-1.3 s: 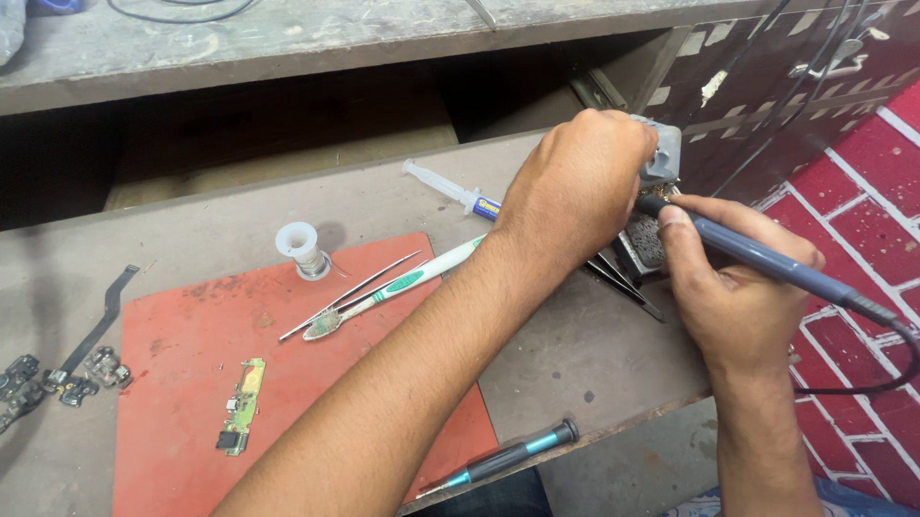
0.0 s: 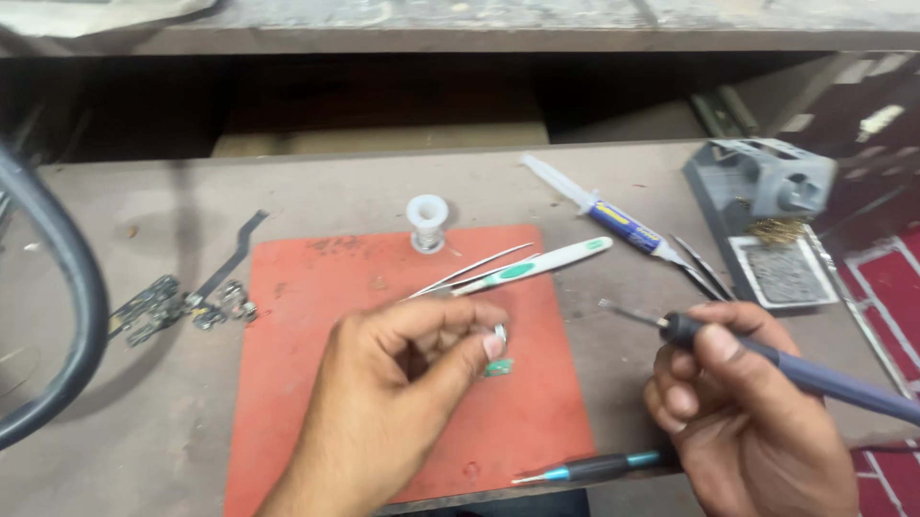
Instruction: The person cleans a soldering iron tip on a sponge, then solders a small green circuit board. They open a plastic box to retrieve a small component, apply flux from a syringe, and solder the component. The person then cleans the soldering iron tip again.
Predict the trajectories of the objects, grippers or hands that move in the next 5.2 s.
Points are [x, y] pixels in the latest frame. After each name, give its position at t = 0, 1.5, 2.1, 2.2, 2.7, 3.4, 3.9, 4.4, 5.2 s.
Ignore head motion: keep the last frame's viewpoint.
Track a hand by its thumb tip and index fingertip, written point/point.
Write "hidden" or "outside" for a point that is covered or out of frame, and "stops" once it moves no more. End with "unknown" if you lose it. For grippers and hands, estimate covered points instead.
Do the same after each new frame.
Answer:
blue and black soldering iron: [791, 368] [675, 405] [722, 427] [711, 440] [696, 433] [715, 438] [666, 475] stops
small green circuit board with metal connector: [497, 349] [520, 345] [503, 367] [502, 368] [500, 371] [500, 365] [502, 373] stops
black and teal precision screwdriver: [595, 468] [605, 349] [610, 344] stops
left hand: [496, 341]/[508, 320] [509, 352]/[521, 338] [487, 371]/[506, 356] [487, 370]/[508, 355] [486, 375]/[507, 360] [492, 373]/[504, 362] [487, 379]/[511, 362] stops
right hand: [734, 342]/[700, 317] [614, 345]/[627, 279] [630, 411]/[628, 378] [616, 411]/[617, 378] [601, 413]/[598, 381] [611, 416]/[611, 385] [574, 436]/[594, 398] stops

